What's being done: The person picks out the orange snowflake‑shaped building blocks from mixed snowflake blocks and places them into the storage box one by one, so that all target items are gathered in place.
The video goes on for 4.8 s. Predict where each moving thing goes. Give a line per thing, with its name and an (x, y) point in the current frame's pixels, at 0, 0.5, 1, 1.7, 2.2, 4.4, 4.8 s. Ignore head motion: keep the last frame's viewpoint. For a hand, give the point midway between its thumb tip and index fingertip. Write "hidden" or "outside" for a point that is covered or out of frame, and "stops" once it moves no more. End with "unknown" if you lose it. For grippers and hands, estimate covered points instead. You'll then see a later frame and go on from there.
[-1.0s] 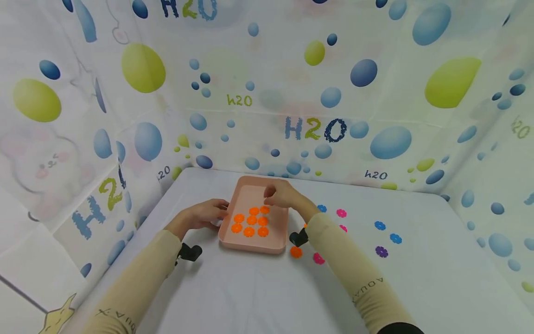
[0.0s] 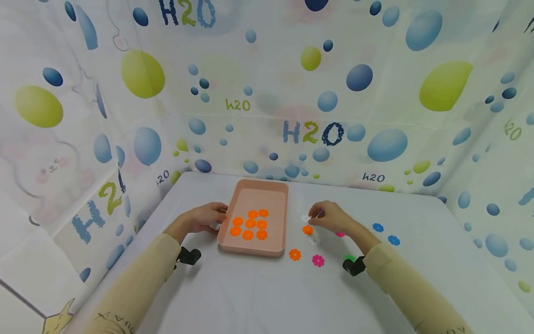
orange snowflake block: (308, 230) (307, 229) (307, 229) (306, 227) (285, 211) (242, 211) (242, 211)
right hand: (302, 220) (302, 230) (302, 230) (301, 224) (280, 210) unknown

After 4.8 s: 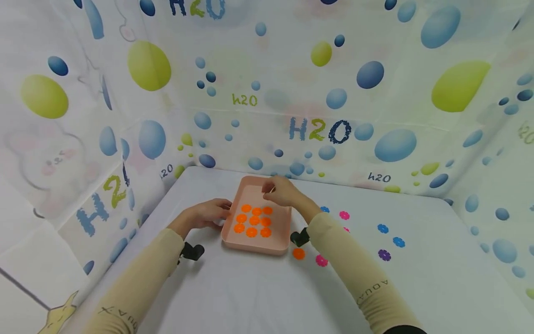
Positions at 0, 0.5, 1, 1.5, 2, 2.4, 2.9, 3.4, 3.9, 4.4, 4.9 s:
orange snowflake block: (299, 253) (299, 253) (299, 253) (299, 253) (299, 253) (299, 254) (298, 255) (298, 255) (292, 232) (277, 217) (275, 217)
right hand: (257, 195) (279, 205) (296, 219) (300, 238) (296, 249) (294, 251) (292, 253) (291, 251) (286, 229) (271, 214) (269, 214)

